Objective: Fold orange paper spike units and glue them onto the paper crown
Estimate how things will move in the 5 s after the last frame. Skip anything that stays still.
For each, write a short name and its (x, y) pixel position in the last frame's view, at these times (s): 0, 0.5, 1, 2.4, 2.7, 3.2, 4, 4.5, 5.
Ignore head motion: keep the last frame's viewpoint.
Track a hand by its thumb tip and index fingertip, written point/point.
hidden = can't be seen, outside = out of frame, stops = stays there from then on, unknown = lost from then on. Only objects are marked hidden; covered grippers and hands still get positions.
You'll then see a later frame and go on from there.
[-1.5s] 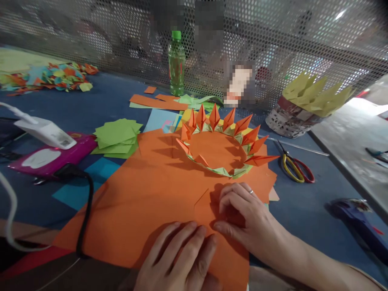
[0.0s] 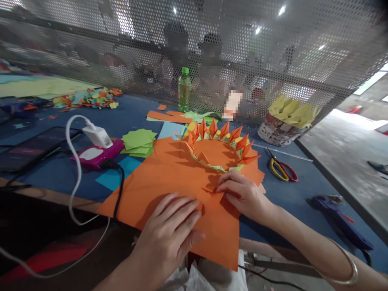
left hand: (202, 229)/(205, 215) (199, 225)/(205, 213) (193, 214)/(206, 205) (205, 203)/(205, 212) (205, 203)/(204, 211) (204, 204)/(204, 212) (203, 202)/(205, 195) (197, 198)/(196, 190) (203, 205)/(203, 192)
right hand: (230, 190)/(220, 194) (222, 213)/(217, 219) (215, 217)/(210, 215) (234, 213)/(218, 213) (233, 214)/(218, 214) (233, 222)/(215, 210) (227, 220)/(214, 215) stops

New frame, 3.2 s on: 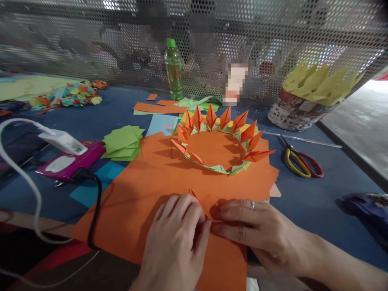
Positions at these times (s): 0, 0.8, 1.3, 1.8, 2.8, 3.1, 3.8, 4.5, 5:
small orange folded paper piece: (205, 208) (204, 210) (201, 210) (200, 211) (200, 208) (204, 214) (202, 215) (201, 221) (203, 219)
left hand: (200, 218)/(200, 230) (198, 216)/(200, 208) (191, 211)/(190, 201) (200, 218)/(197, 204) (188, 211)/(193, 191) (193, 222)/(201, 198) (183, 243)/(198, 231) (189, 238)/(199, 231) (189, 231)/(199, 219)
right hand: (237, 245)/(213, 229) (230, 242)/(212, 235) (233, 240)/(212, 234) (233, 240)/(213, 236) (232, 241)/(212, 236) (232, 245)/(215, 235) (241, 222)/(222, 221) (224, 223)/(212, 219) (223, 219)/(214, 215)

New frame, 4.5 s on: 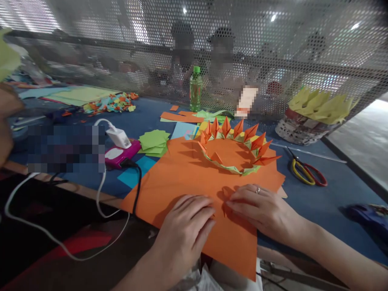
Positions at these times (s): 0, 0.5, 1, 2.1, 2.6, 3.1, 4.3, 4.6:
left hand: (210, 217)/(218, 213) (210, 213)/(219, 204) (206, 202)/(216, 204) (200, 213)/(210, 210) (205, 212)/(216, 212) (208, 219)/(217, 215) unknown
right hand: (238, 209)/(228, 207) (238, 206)/(230, 204) (233, 209)/(230, 204) (233, 214)/(236, 219) (230, 223)/(224, 214) (232, 222)/(226, 213) (228, 208)/(231, 215) (227, 208)/(232, 216)

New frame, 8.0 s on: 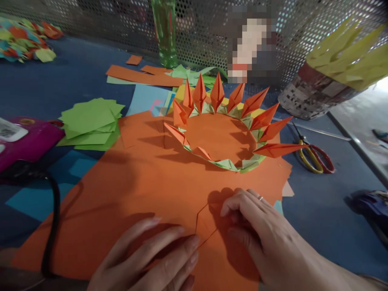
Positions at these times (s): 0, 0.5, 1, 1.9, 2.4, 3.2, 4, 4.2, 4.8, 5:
small orange folded paper piece: (209, 222) (210, 225) (216, 230) (225, 248) (209, 252) (197, 232) (197, 229) (197, 228) (198, 225) (198, 225)
right hand: (240, 223)/(230, 225) (239, 221)/(227, 226) (244, 229)/(238, 229) (242, 216)/(233, 227) (230, 217)/(212, 227) (225, 246)/(221, 258) (219, 241)/(222, 250) (218, 239)/(222, 247) (220, 234)/(226, 245) (219, 232)/(226, 243)

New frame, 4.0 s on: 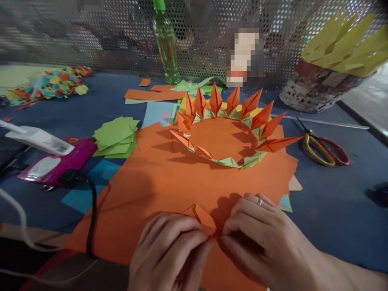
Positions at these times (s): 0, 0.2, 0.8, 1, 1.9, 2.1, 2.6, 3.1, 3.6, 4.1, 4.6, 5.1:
small orange folded paper piece: (205, 221) (205, 220) (206, 218) (206, 218) (202, 219) (203, 219) (202, 225) (207, 221) (209, 214) (209, 221) (206, 222) (208, 216)
left hand: (200, 237)/(208, 237) (198, 232)/(205, 235) (196, 227)/(201, 232) (197, 227)/(201, 234) (184, 226)/(191, 204) (179, 230)/(192, 203) (174, 237)/(188, 207) (224, 277)/(217, 224) (223, 279)/(208, 215) (200, 283)/(198, 224) outside/(201, 231) (210, 270)/(207, 220)
right hand: (225, 232)/(229, 240) (225, 230)/(228, 237) (227, 225)/(232, 236) (226, 224)/(232, 234) (226, 223)/(218, 224) (227, 222)/(219, 224) (228, 222)/(221, 228) (228, 224)/(226, 218) (230, 225)/(223, 216) (234, 198)/(227, 200) (238, 245)/(213, 222) (237, 222)/(207, 207)

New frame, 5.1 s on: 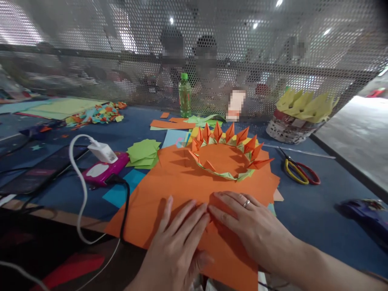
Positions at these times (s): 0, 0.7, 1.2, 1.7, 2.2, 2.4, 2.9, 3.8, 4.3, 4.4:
small orange folded paper piece: (212, 215) (216, 218) (217, 214) (215, 211) (215, 213) (215, 214) (216, 217) (221, 221) stops
left hand: (212, 257)/(211, 216) (216, 248)/(213, 213) (217, 247)/(213, 214) (216, 247)/(211, 215) (212, 244)/(211, 214) (213, 247)/(212, 216) (218, 265)/(213, 226) (206, 249)/(215, 231) (211, 241)/(215, 223) (210, 242)/(217, 227)
right hand: (234, 222)/(211, 209) (230, 223)/(222, 222) (235, 220)/(225, 221) (235, 227)/(227, 225) (226, 232)/(220, 226) (229, 220)/(223, 220) (232, 221)/(224, 222) (233, 220)/(230, 227) (232, 218)/(230, 222) (232, 220)/(227, 222)

